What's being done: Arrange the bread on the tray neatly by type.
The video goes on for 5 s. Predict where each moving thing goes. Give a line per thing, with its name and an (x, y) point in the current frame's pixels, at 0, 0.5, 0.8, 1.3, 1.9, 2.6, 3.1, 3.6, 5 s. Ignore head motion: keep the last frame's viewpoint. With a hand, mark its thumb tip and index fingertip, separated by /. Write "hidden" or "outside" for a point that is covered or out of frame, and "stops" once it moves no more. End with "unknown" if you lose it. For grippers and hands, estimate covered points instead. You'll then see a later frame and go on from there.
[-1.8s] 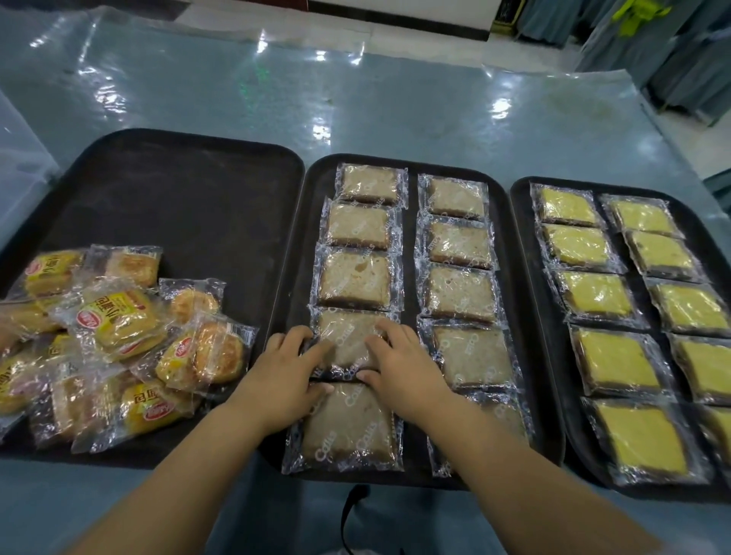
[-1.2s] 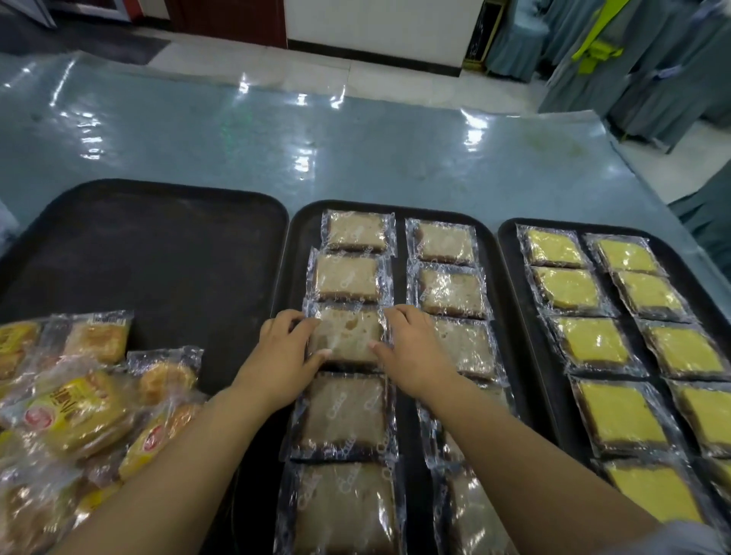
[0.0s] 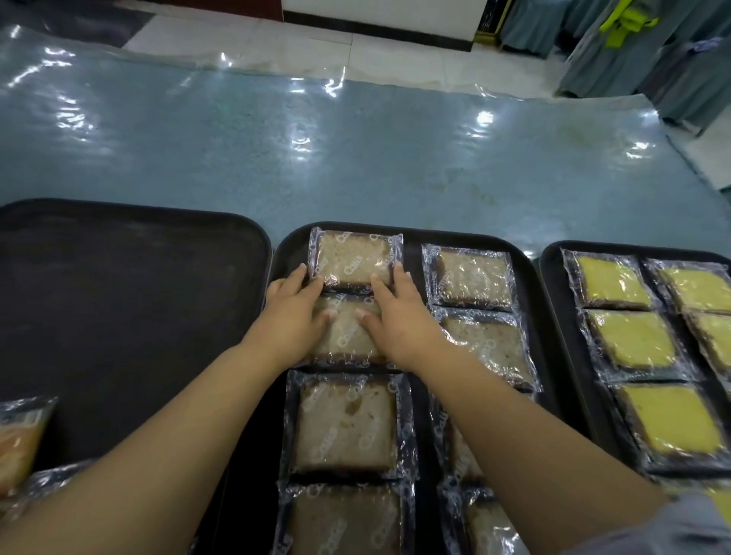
brown square wrapped cake: (345, 522) (345, 522) (345, 522) (342, 526) (340, 552) stops
left hand: (334, 306)/(319, 266) (324, 429)/(313, 375) (324, 426)/(314, 373) (308, 553)/(292, 477) outside/(276, 554) outside outside outside (492, 511)/(480, 440)
right hand: (359, 308)/(375, 265) (375, 434)/(372, 379) (374, 425)/(374, 382) outside/(385, 492) outside outside outside outside (534, 504)/(531, 444)

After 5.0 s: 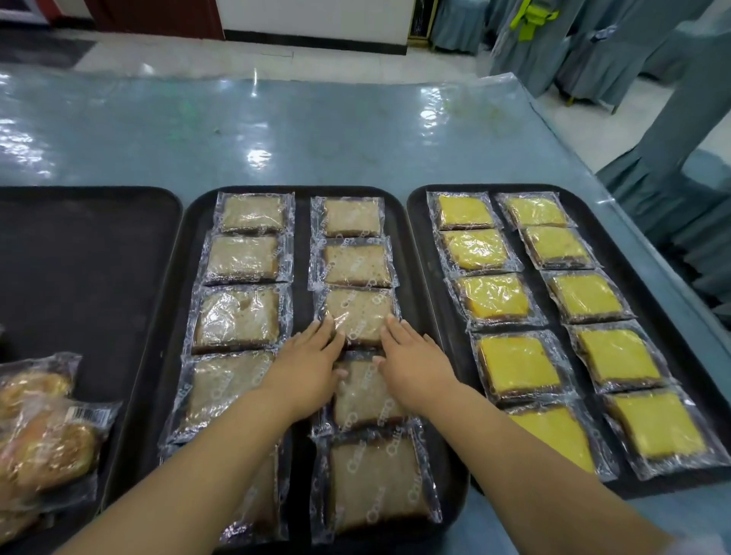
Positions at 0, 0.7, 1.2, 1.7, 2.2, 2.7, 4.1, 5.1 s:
small yellow wrapped bun: hidden hidden hidden hidden hidden outside (69, 262) (38, 216)
small yellow wrapped bun: (55, 452) (55, 452) (55, 452) (55, 437) (52, 410) (71, 309) (136, 260) (114, 211)
left hand: (347, 362)/(343, 320) (284, 384)/(285, 357) outside outside outside outside (38, 261)/(50, 241) outside
right hand: (376, 353)/(382, 320) (334, 362)/(333, 342) (114, 438)/(127, 412) outside/(63, 420) outside/(51, 376) (58, 286)/(60, 274) (76, 279)/(101, 254) (49, 237)/(79, 214)

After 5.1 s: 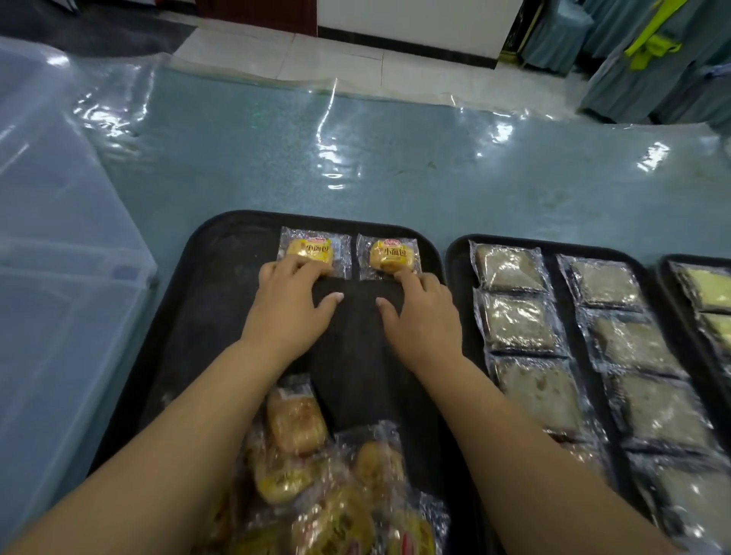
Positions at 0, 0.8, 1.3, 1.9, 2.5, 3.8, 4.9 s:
small yellow wrapped bun: (297, 421) (298, 424) (293, 386) (295, 368) (288, 367) (240, 257) (248, 244)
small yellow wrapped bun: (378, 466) (377, 466) (376, 440) (407, 349) (380, 397) (348, 323) (391, 308)
left hand: (339, 289)/(330, 262) (312, 449)/(262, 397) (288, 413)/(275, 358) (291, 399)/(294, 381) (270, 388)/(262, 347) (257, 269)/(251, 243) (302, 305)/(299, 282)
right hand: (380, 295)/(397, 269) (387, 477)/(409, 438) (380, 446)/(394, 423) (414, 370)/(416, 349) (383, 423)/(400, 376) (340, 332)/(348, 299) (374, 315)/(388, 291)

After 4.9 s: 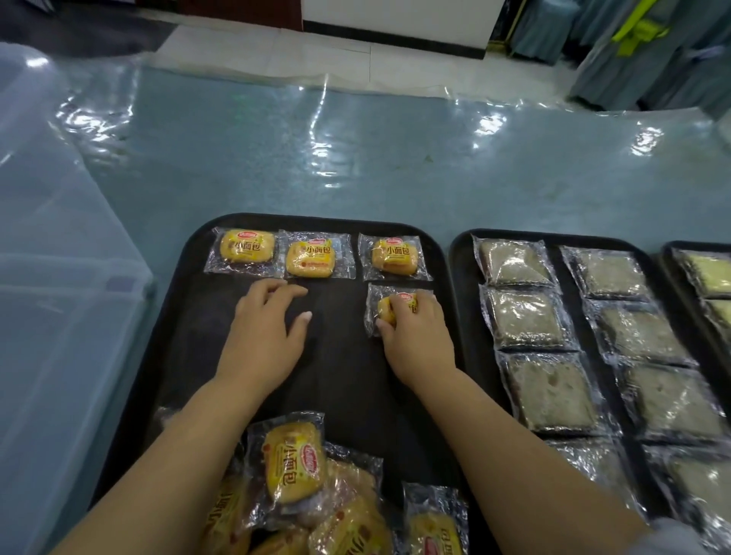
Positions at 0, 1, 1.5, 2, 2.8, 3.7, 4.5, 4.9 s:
small yellow wrapped bun: (294, 460) (292, 453) (305, 457) (297, 408) (286, 342) (233, 347) (224, 316) (227, 297)
small yellow wrapped bun: (434, 531) (424, 524) (424, 538) (425, 529) (423, 406) (339, 378) (305, 321) (310, 307)
left hand: (307, 311)/(302, 287) (312, 496)/(266, 439) (322, 510)/(280, 431) (302, 433)/(284, 390) (291, 379)/(308, 337) (254, 365)/(250, 335) (242, 334)/(239, 302) (246, 314)/(243, 283)
right hand: (380, 317)/(393, 292) outside/(428, 479) outside/(429, 516) outside/(435, 481) (409, 409)/(448, 379) (331, 413)/(335, 363) (275, 389)/(272, 326) (276, 357)/(282, 303)

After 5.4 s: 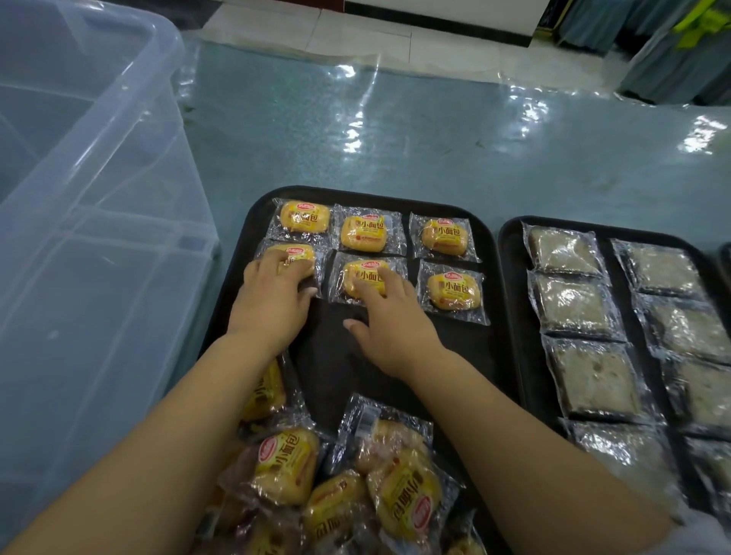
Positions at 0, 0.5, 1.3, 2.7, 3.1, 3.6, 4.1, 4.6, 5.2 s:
small yellow wrapped bun: (408, 497) (402, 479) (452, 410) (468, 382) (465, 385) (455, 374) (448, 349) (459, 353) (456, 355)
small yellow wrapped bun: (388, 444) (377, 436) (407, 461) (374, 367) (374, 363) (364, 353) (366, 332) stops
left hand: (312, 284)/(308, 255) (382, 440)/(382, 408) (425, 439)/(419, 412) (367, 383)/(339, 332) (393, 398)/(391, 359) (396, 380)/(378, 346) (401, 356)/(382, 326) (394, 395)/(376, 367) (261, 400)/(250, 383)
right hand: (346, 317)/(353, 269) (425, 454)/(430, 422) (466, 455)/(477, 423) (501, 394)/(495, 367) (501, 383)/(486, 369) (463, 391)/(469, 361) (446, 370)/(455, 338) (456, 404)/(460, 386) (385, 447)/(383, 424)

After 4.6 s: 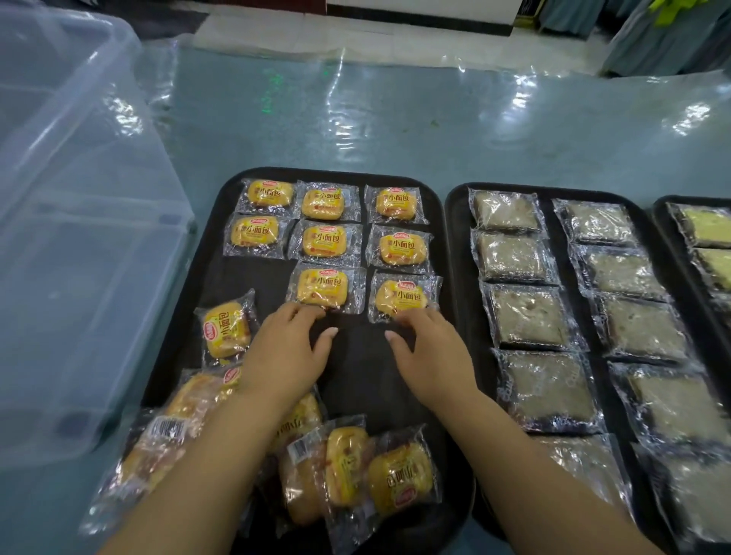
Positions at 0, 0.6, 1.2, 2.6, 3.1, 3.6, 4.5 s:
small yellow wrapped bun: (226, 328) (227, 329) (248, 296) (244, 279) stops
small yellow wrapped bun: (232, 380) (232, 380) (232, 380) (239, 398) (244, 383) (299, 378) (320, 362)
small yellow wrapped bun: (299, 418) (299, 418) (299, 418) (286, 421) (338, 361) (416, 379) (382, 357)
left hand: (333, 323)/(322, 305) (220, 330)/(213, 320) (222, 304)/(253, 268) (243, 397)/(231, 336) (235, 369)/(243, 329) (304, 358)/(313, 333) (328, 360)/(319, 330)
right hand: (389, 331)/(395, 319) (324, 363)/(326, 349) (319, 348)/(325, 332) (278, 430)/(304, 411) (337, 359)/(360, 361) (424, 362)/(433, 357) (369, 377)/(385, 335)

